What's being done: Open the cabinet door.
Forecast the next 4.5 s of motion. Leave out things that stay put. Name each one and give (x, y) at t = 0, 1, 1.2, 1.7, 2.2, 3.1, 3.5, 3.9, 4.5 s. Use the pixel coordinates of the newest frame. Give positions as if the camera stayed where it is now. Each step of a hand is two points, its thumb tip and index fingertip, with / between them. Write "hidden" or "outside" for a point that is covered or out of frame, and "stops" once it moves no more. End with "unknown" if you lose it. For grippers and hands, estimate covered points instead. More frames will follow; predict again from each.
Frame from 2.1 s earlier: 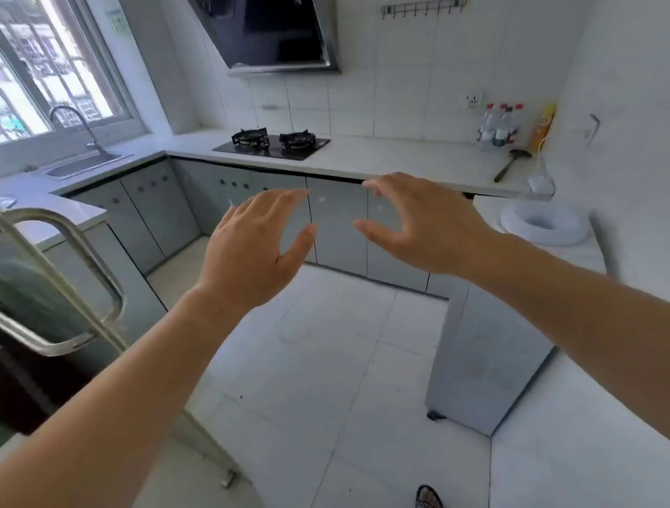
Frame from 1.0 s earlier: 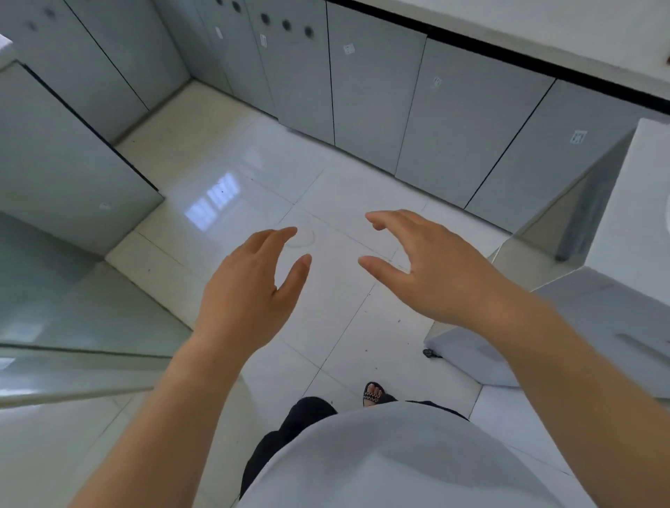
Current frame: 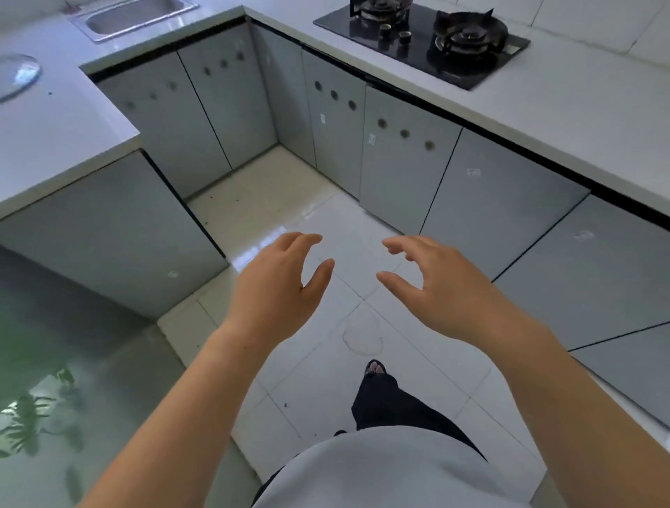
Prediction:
left hand: (331, 257)/(324, 232) (292, 77)/(288, 75) (292, 55)/(292, 54) (314, 26)/(320, 27) (328, 17)/(334, 19) (337, 54)/(346, 52) (349, 86)/(358, 78) (354, 97)/(363, 80) (358, 97)/(363, 79)
right hand: (378, 268)/(378, 235) (319, 81)/(320, 78) (313, 60)/(319, 59) (325, 32)/(332, 29) (342, 23)/(349, 22) (345, 59)/(355, 59) (356, 88)/(365, 83) (361, 100)/(368, 92) (368, 97)/(377, 87)

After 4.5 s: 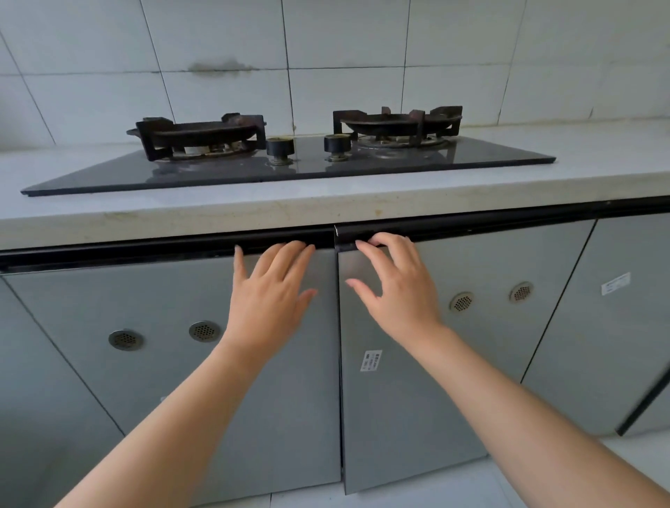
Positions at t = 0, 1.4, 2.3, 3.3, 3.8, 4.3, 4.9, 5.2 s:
grey cabinet door with three round vents (right-hinged): (448, 346) (451, 368) (450, 376) (501, 442) (591, 461) (652, 454) (668, 453) (667, 450)
left hand: (310, 292)/(303, 246) (353, 356)/(349, 318) (369, 371)/(362, 354) outside outside outside outside outside
right hand: (351, 276)/(364, 242) (366, 293)/(377, 256) (396, 274)/(406, 244) (593, 426)/(582, 335) outside outside outside outside

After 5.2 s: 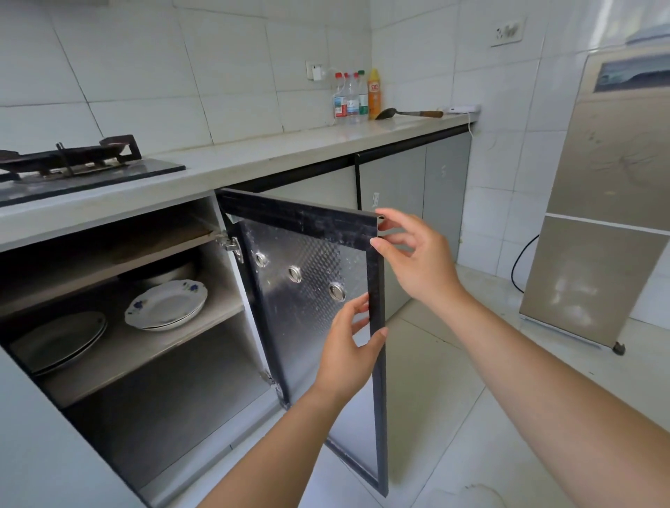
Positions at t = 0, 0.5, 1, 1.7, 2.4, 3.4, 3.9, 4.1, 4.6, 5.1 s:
grey cabinet door with three round vents (right-hinged): (314, 328) (272, 359) stops
grey cabinet door with three round vents (left-hinged): (42, 456) (42, 456) (42, 456) (42, 456) outside outside outside outside outside hidden
left hand: (387, 329)/(375, 293) (277, 329)/(276, 299) outside outside outside outside outside outside unknown
right hand: (372, 239)/(374, 211) (281, 269)/(282, 236) (19, 331)/(27, 295) outside outside outside outside outside unknown

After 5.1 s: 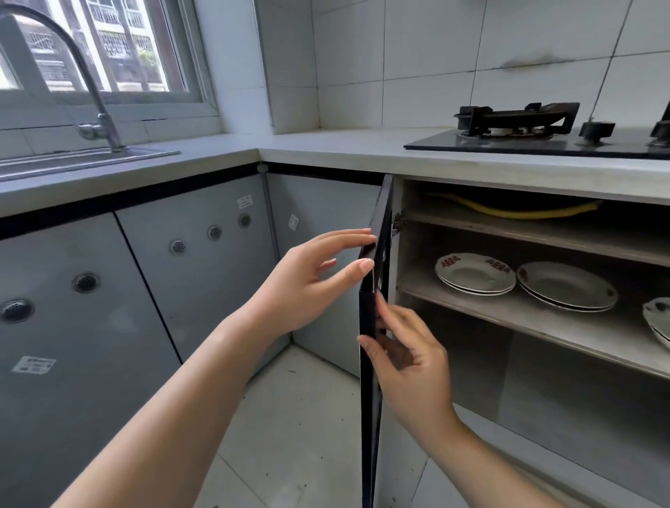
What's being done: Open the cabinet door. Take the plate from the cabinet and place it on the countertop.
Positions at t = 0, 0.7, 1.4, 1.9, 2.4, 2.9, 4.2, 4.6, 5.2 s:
grey cabinet door with three round vents (left-hinged): (375, 340) (359, 320) (342, 326) (343, 289) stops
left hand: (373, 258)/(378, 236) (293, 252)/(311, 236) (290, 248)/(298, 228) (410, 229)/(412, 205) (538, 298)/(540, 283) (493, 298)/(496, 288) (469, 293)/(470, 293) (473, 305)/(474, 303) (467, 303)/(468, 301)
right hand: (360, 341)/(376, 290) (299, 339)/(314, 291) (278, 338)/(289, 287) (397, 345)/(409, 296) (565, 353)/(585, 315) (539, 316)/(544, 296) (484, 294)/(477, 294) (491, 304)/(482, 303) (489, 306)/(482, 305)

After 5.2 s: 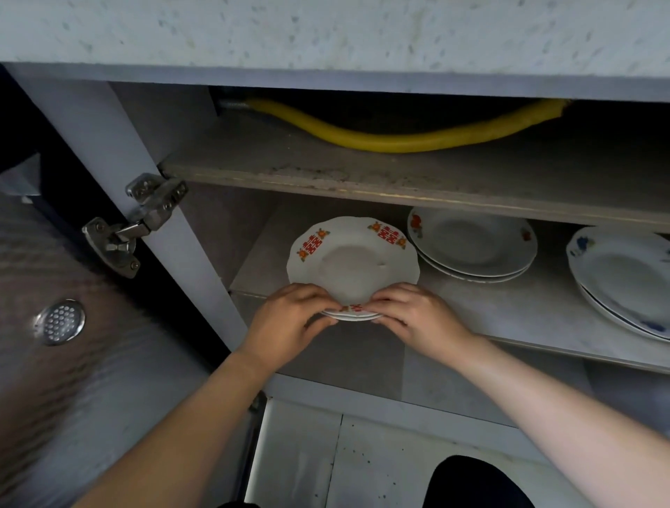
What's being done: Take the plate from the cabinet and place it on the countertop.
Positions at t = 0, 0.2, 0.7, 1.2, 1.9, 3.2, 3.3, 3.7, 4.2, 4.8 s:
stack of white plates with red and orange pattern: (353, 266) (356, 272) (357, 276) (354, 277) (358, 294) (289, 430) (259, 498) hidden hidden hidden
left hand: (337, 321)/(339, 308) (343, 328)/(346, 315) (316, 282)/(312, 263) (309, 293)/(301, 265) (311, 301)/(309, 277) (175, 471)/(161, 381) outside/(70, 433) unknown
right hand: (373, 315)/(363, 307) (379, 320)/(369, 311) (398, 277)/(406, 254) (393, 292)/(407, 257) (400, 301)/(410, 272) (399, 416)/(371, 350) (423, 452)/(382, 367) unknown

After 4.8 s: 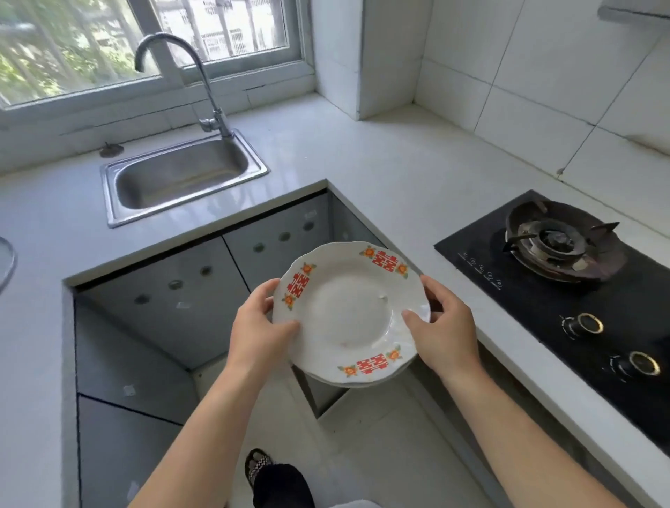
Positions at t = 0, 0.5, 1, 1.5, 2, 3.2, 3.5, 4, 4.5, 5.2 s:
stack of white plates with red and orange pattern: (351, 313) (141, 269) (48, 241) (69, 175) (56, 159) (16, 170) (18, 172) (19, 173) (15, 168) (15, 168)
left hand: (296, 324)/(291, 278) (94, 287)/(79, 253) (0, 263)/outside (34, 187)/(16, 171) (22, 172)/(10, 160) outside outside outside outside (44, 116)/(39, 113)
right hand: (400, 309)/(411, 276) (193, 260)/(197, 229) (105, 228)/(94, 202) (110, 165)/(107, 151) (87, 149)/(81, 137) (47, 160)/(37, 153) (47, 162)/(40, 155) (46, 163)/(47, 155) (15, 138)/(32, 134) (80, 119)/(88, 121)

